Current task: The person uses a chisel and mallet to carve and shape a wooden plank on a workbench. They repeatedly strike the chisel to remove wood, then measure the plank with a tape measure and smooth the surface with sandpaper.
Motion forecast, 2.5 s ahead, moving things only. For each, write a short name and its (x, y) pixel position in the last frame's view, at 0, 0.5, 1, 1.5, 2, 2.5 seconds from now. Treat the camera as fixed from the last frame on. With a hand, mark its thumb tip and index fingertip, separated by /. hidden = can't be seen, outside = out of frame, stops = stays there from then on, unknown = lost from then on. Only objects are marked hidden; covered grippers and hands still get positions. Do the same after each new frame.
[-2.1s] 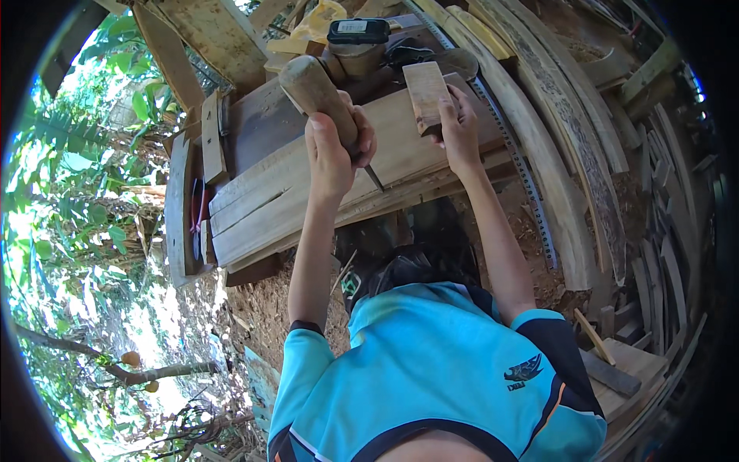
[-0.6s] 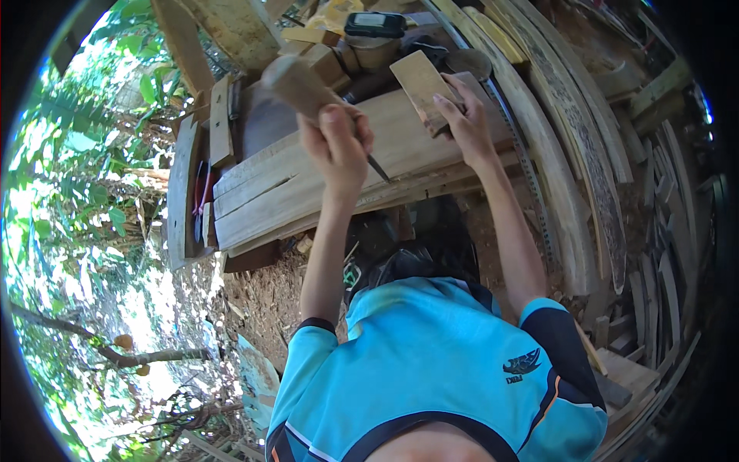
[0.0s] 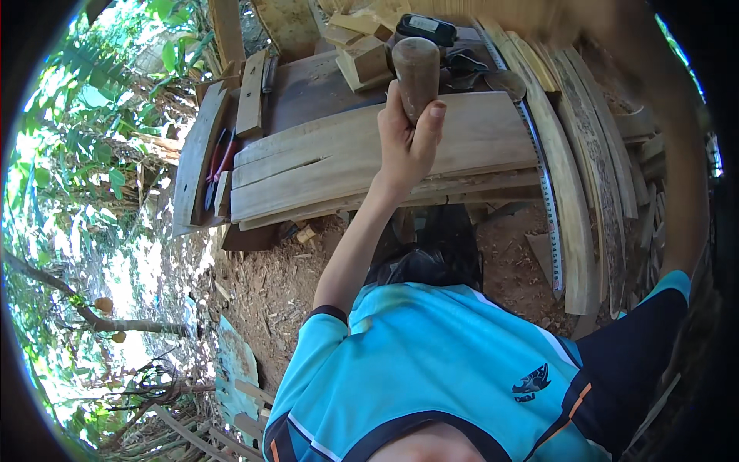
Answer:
narrow chisel with round wooden handle: (416, 90) (417, 89) (422, 90) (347, 116) (335, 141) (381, 101)
rectangular wooden mallet block: (520, 14) (491, 14) (458, 18) (466, 76) (467, 96) (467, 97)
left hand: (434, 102)/(426, 101) (429, 100)/(422, 101) (438, 104)/(425, 104) (328, 93)/(347, 99) (311, 116)/(333, 124) (323, 84)/(389, 92)
right hand: (507, 17)/outside (513, 5)/outside outside outside (485, 101)/(482, 89) (484, 101)/(481, 88)

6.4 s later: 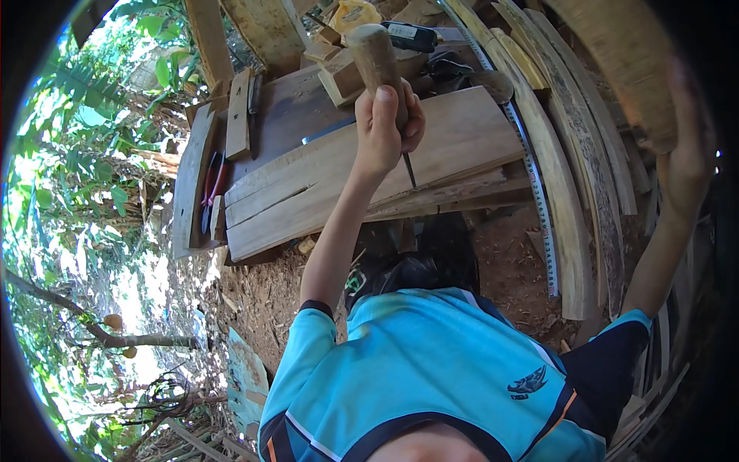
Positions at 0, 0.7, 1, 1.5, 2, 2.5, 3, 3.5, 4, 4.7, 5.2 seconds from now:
narrow chisel with round wooden handle: (389, 98) (394, 100) (423, 105) (400, 105) (332, 136) (302, 130) (295, 133) stops
rectangular wooden mallet block: (618, 64) (554, 56) (512, 63) (486, 52) (478, 130) (482, 122) (485, 109) (484, 109) (481, 108) (458, 85) (458, 85)
wide flat chisel: (341, 125) (341, 125) (341, 125) (341, 125) (341, 125) (341, 125) (341, 125) (367, 105) (402, 71) (527, 151) (552, 139)
left hand: (372, 82)/(410, 97) (381, 81)/(414, 100) (433, 105)/(437, 119) (402, 101)/(416, 114) (370, 142)/(357, 117) (328, 129)/(323, 108) (378, 118)/(372, 101) (393, 107)/(377, 101) (416, 88)/(413, 60) (326, 228)/(341, 189) (296, 214)/(313, 184)

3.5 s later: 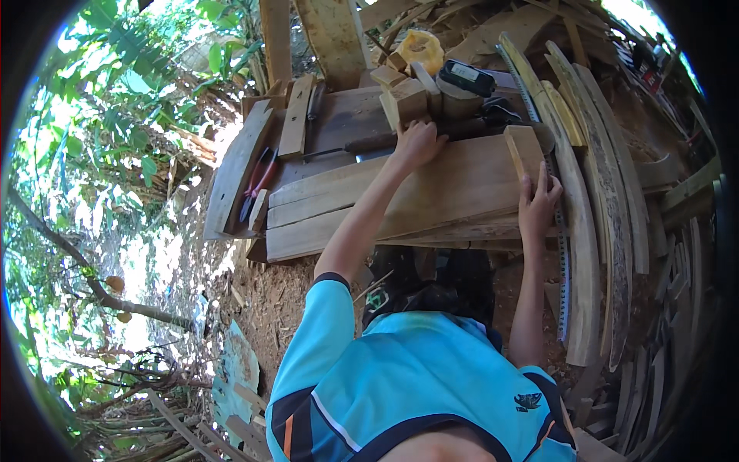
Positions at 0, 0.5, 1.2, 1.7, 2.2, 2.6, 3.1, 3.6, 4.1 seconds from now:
rectangular wooden mallet block: (525, 158) (523, 157) (507, 138) stops
wide flat chisel: (430, 137) (473, 122) (559, 203) (582, 196) (583, 187) (579, 182) (548, 148) (563, 151) (590, 158)
wide cracked wooden plank: (404, 194) (404, 194) (412, 197) (419, 196) (419, 194) (421, 197) (416, 197) (414, 196) (421, 193)
left hand: (443, 142)/(429, 133) (474, 130)/(475, 104) (364, 242)/(386, 209) (343, 223)/(366, 198) (350, 213)/(364, 192) (351, 221)/(360, 199) (350, 217)/(351, 207) (343, 214)/(342, 206) (342, 215)/(343, 205)
right hand: (525, 177)/(544, 162) (520, 174)/(546, 153) (617, 206)/(618, 187) (647, 196)/(637, 170) (652, 172)/(644, 159) (649, 166)/(647, 156) (584, 105)/(599, 104) (606, 104)/(624, 106) (616, 123)/(628, 129)

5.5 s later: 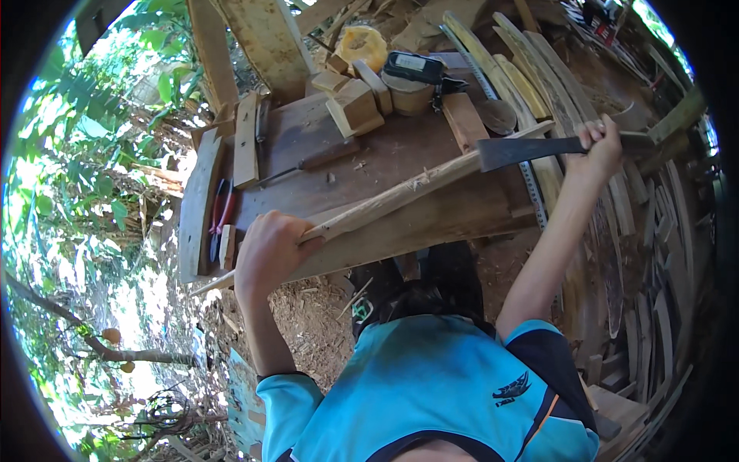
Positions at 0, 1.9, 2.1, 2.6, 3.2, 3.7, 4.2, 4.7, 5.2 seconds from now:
wide flat chisel: (560, 146) (585, 236) (578, 232) (597, 238) (464, 185) (451, 181) (451, 181) (451, 181) (461, 183)
wide cracked wooden plank: (381, 206) (389, 248) (403, 231) (413, 202) (373, 207) (351, 207) (354, 212) (377, 206) (377, 206)
left hand: (318, 242)/(309, 238) (352, 298)/(365, 271) (347, 284)/(357, 260) (338, 249)/(350, 224) (361, 258)/(355, 220) (340, 180)/(335, 163) (331, 176)/(329, 164) (327, 177)/(325, 164) (436, 195)/(437, 168)
right hand: (605, 112)/(604, 128) (640, 196)/(636, 208) (617, 197)/(617, 200) (614, 199)/(616, 208) (504, 170)/(505, 178) (493, 211)/(514, 194) (466, 207)/(472, 191) (474, 139)/(477, 119) (486, 126)/(480, 111)

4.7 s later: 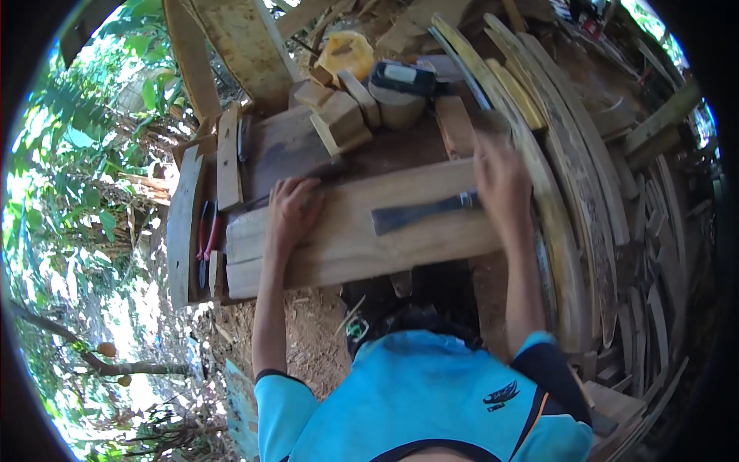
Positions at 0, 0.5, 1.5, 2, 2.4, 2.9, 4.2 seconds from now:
wide flat chisel: (450, 204) (459, 207) (417, 143) stops
wide cracked wooden plank: (364, 229) (364, 229) (391, 221) (373, 203) (379, 211) (377, 210) (381, 200)
round sandpaper disc: (492, 124) (492, 125) (501, 218) (523, 177) (535, 157) (510, 146) (425, 154)
left hand: (317, 195)/(315, 182) (433, 216)/(433, 187) (351, 265)/(365, 234) (356, 222)/(348, 204) (364, 229)/(337, 226) (368, 218)/(339, 216) (376, 209)/(344, 206)
right hand: (474, 157)/(478, 135) (483, 136)/(477, 120) (483, 234)/(491, 203) (506, 190)/(519, 151) (515, 161)/(535, 120) (454, 170)/(452, 155) (459, 167)/(455, 157)

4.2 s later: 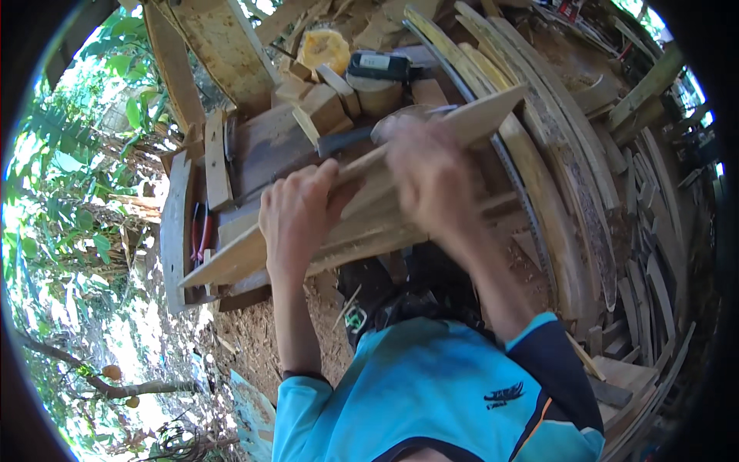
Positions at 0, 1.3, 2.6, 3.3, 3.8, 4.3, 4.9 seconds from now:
wide cracked wooden plank: (364, 179) (365, 185) (384, 175) (375, 180) (379, 178) (368, 189) (366, 176)
round sandpaper disc: (400, 127) (422, 136) (420, 130) (404, 141) (415, 143) (471, 133) (454, 130)
left hand: (358, 185)/(327, 186) (364, 189)/(332, 190) (389, 179)/(371, 170) (369, 165)/(360, 162) (390, 179)/(371, 167) (396, 175)/(375, 171) (389, 153)/(351, 142)
right hand: (432, 134)/(428, 126) (422, 159)/(422, 133) (417, 140)/(419, 142) (393, 159)/(401, 164) (411, 145)/(419, 151) (476, 140)/(481, 133) (444, 136)/(454, 98)

